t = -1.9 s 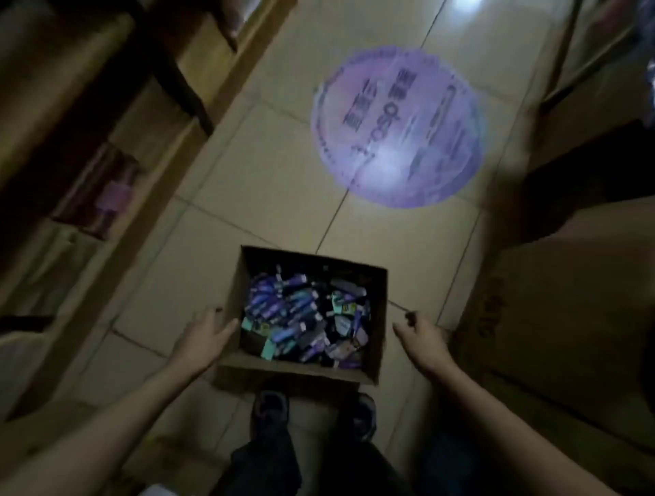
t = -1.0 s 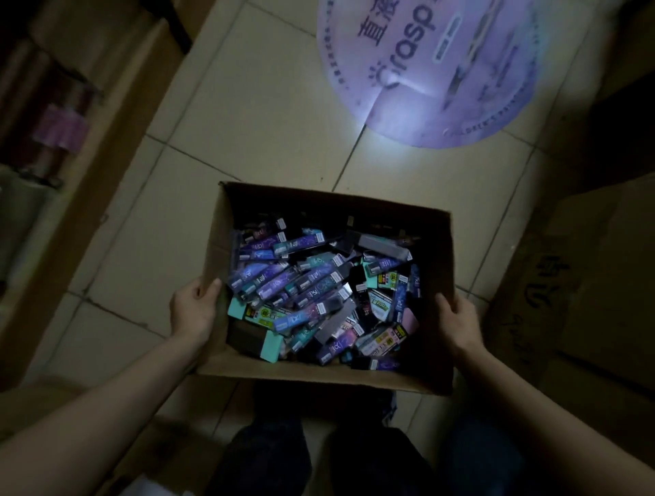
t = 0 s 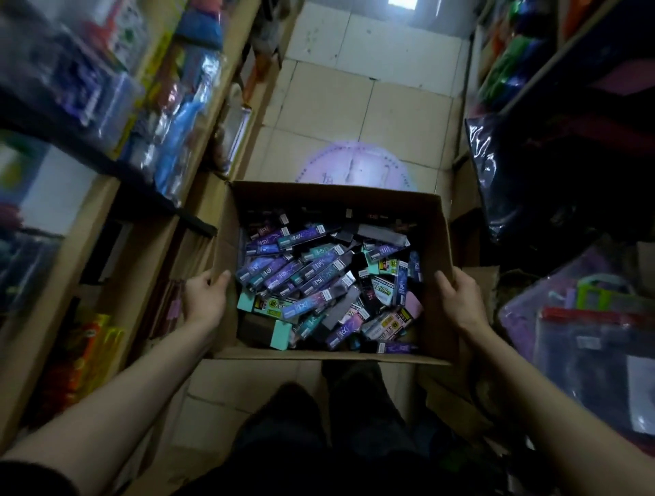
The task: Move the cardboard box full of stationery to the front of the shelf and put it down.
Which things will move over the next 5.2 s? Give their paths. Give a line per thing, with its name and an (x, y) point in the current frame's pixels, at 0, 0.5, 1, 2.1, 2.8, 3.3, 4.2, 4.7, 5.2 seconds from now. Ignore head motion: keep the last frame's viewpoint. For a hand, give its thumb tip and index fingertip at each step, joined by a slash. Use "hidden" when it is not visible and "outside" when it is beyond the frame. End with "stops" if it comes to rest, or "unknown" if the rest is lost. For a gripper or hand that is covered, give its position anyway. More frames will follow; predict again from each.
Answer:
open cardboard box of stationery: (333, 274) (353, 72) outside outside outside outside outside outside outside
left hand: (227, 267)/(219, 272) (256, 63)/(258, 74) outside outside outside outside outside outside outside
right hand: (437, 273)/(431, 276) (453, 84)/(449, 97) outside outside outside outside outside outside outside

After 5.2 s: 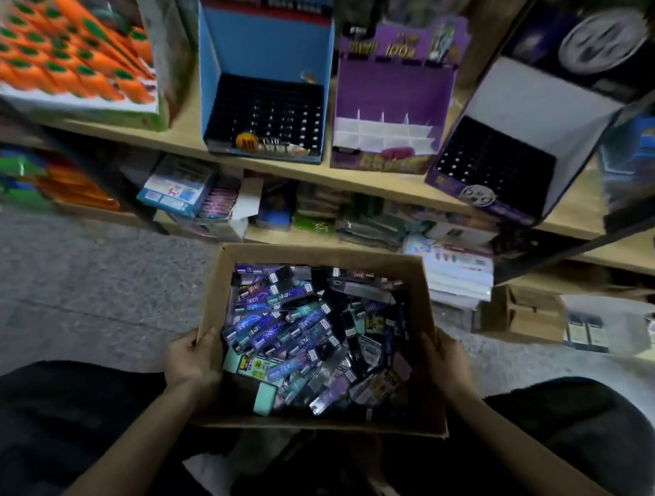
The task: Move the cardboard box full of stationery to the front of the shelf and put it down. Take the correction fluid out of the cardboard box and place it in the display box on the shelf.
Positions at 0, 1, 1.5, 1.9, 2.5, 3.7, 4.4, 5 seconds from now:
open cardboard box of stationery: (321, 340) (328, 361) (325, 348) stops
dark red stationery tube with black cap: hidden hidden hidden hidden hidden hidden (348, 328) (365, 310)
blue stationery tube with black cap: hidden hidden hidden hidden hidden (283, 324) (296, 326) (344, 297)
left hand: (212, 329)/(217, 339) (249, 340)/(250, 347) (248, 329)/(238, 322) (323, 352)/(314, 320) (329, 356)/(318, 326) (296, 329)/(292, 335) (311, 335)/(303, 336) (356, 317)/(351, 305)
right hand: (423, 335)/(420, 342) (406, 347)/(403, 351) (397, 339)/(403, 330) (336, 357)/(350, 342) (341, 369)/(344, 362) (322, 330)/(324, 339) (337, 332)/(345, 326) (352, 301)/(352, 298)

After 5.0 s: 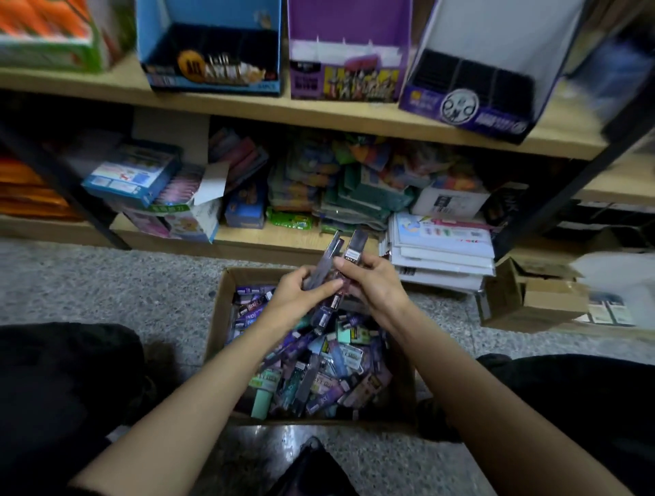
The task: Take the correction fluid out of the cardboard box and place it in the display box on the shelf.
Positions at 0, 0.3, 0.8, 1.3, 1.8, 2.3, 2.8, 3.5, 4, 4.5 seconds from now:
dark purple slotted display box: (483, 70) (483, 70) (483, 70) (483, 70) (483, 70) (483, 70) (483, 70) (483, 70) (483, 70) (490, 49)
dark red stationery tube with black cap: (348, 264) (378, 220) (467, 63) outside (449, 5) (446, 12) (443, 3) stops
blue stationery tube with black cap: hidden (363, 273) (390, 77) (350, 5) outside (342, 4) (376, 26) outside (463, 0) (462, 16)
blue stationery tube with black cap: (323, 262) (335, 209) (349, 44) outside outside outside (349, 6) (339, 6) (341, 9) (347, 12)
left hand: (340, 283)/(334, 273) (361, 228)/(353, 232) (391, 75)/(376, 91) (356, 13)/(339, 40) (348, 10)/(330, 45) (353, 11)/(342, 43) (388, 18)/(382, 52) (366, 8)/(371, 42) (366, 13)/(371, 44) (375, 13)/(375, 49)
right hand: (333, 262)/(333, 259) (361, 207)/(362, 204) (447, 48)/(441, 59) outside/(464, 6) (448, 15)/(454, 16) (439, 27)/(446, 51) (385, 53)/(377, 53) outside (466, 22)/(464, 16) (449, 66)/(456, 66)

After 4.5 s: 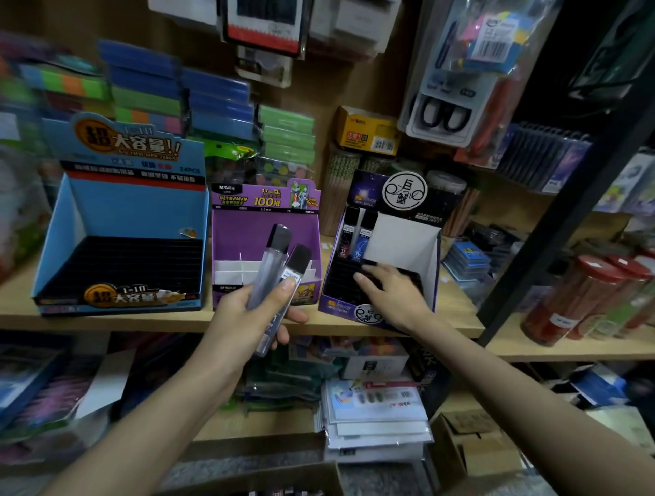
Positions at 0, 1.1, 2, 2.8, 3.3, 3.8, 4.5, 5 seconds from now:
dark purple slotted display box: (385, 256) (388, 267) (388, 267) (383, 266) (384, 262) (387, 282) stops
blue stationery tube with black cap: (283, 300) (401, 242) (374, 250) stops
blue stationery tube with black cap: (268, 269) (311, 277) (335, 292) (397, 250) (388, 252) stops
left hand: (292, 280)/(294, 289) (303, 271)/(322, 303) (333, 292)/(339, 293) (348, 318)/(327, 280) (347, 316)/(330, 281) (301, 355)/(296, 345) outside outside
right hand: (357, 273)/(363, 266) (407, 229)/(412, 225) (389, 226)/(395, 242) (403, 237)/(405, 239) (389, 241)/(391, 247) (410, 281)/(406, 281) outside outside

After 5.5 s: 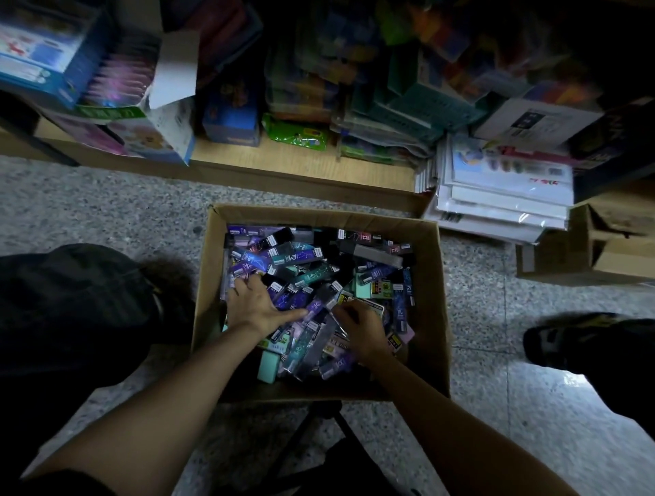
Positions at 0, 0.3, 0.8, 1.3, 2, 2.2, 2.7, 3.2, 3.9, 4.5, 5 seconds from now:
light blue stationery tube with black cap: hidden hidden hidden (345, 276) (465, 253) (556, 224) hidden outside outside hidden hidden
purple stationery tube with black cap: hidden hidden hidden hidden (451, 288) (575, 290) hidden hidden hidden hidden hidden
pink-purple stationery tube with black cap: hidden hidden hidden (300, 278) (431, 237) (496, 213) hidden hidden hidden hidden hidden
bunch of blue stationery tubes: hidden (273, 289) (269, 290) (284, 287) (385, 253) (421, 238) outside outside outside hidden hidden
left hand: (308, 309)/(259, 282) (297, 298)/(259, 282) (288, 302)/(277, 300) (302, 293)/(300, 288) (439, 254)/(432, 218) (500, 233)/(483, 187) unknown
right hand: (334, 307)/(332, 316) (336, 296)/(335, 298) (321, 291)/(339, 287) (336, 291)/(346, 276) (449, 223)/(414, 212) (524, 190)/(474, 165) unknown

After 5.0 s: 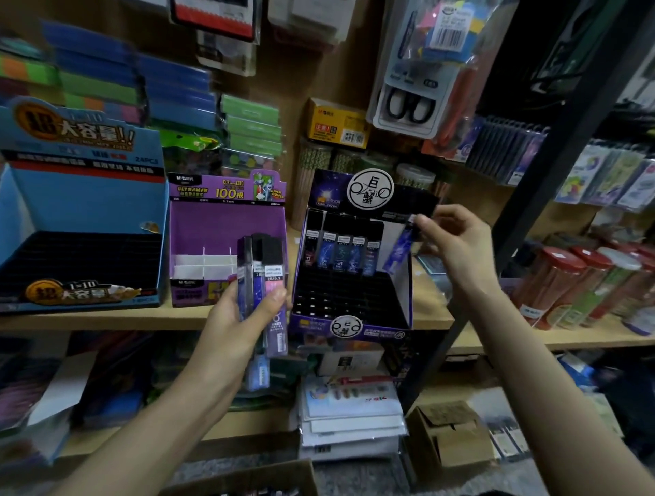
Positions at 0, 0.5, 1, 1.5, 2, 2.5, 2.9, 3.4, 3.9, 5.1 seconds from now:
purple stationery tube with black cap: (403, 243) (387, 251) (386, 252) (379, 250) (375, 256) (375, 256) (375, 256) (375, 256) (375, 256) hidden
pink-purple stationery tube with black cap: (275, 295) (276, 292) (275, 298) (272, 294) (270, 301) (328, 239) (312, 243) (302, 243) stops
teal-blue stationery tube with black cap: hidden hidden hidden hidden (241, 300) (222, 277) (227, 282) (249, 293) (357, 231) (321, 255)
bunch of blue stationery tubes: (253, 309) (253, 305) (252, 310) (248, 307) (225, 321) (200, 295) (204, 300) (218, 311) (214, 312) (225, 317)
left hand: (282, 293)/(283, 280) (281, 291)/(280, 274) (281, 295)/(281, 280) (279, 293)/(278, 280) (251, 287)/(262, 282) (225, 260)/(236, 261) (229, 265)/(241, 265) (255, 285)/(261, 278) (241, 284)/(248, 284) (254, 292)/(260, 290)
right hand: (417, 217)/(424, 215) (387, 246)/(389, 243) (392, 240)/(400, 222) (378, 245)/(379, 217) (280, 249)/(277, 265) (338, 215)/(341, 217) (316, 226)/(319, 228) (262, 266)/(260, 289) (363, 211)/(364, 225) (314, 208)/(315, 229)

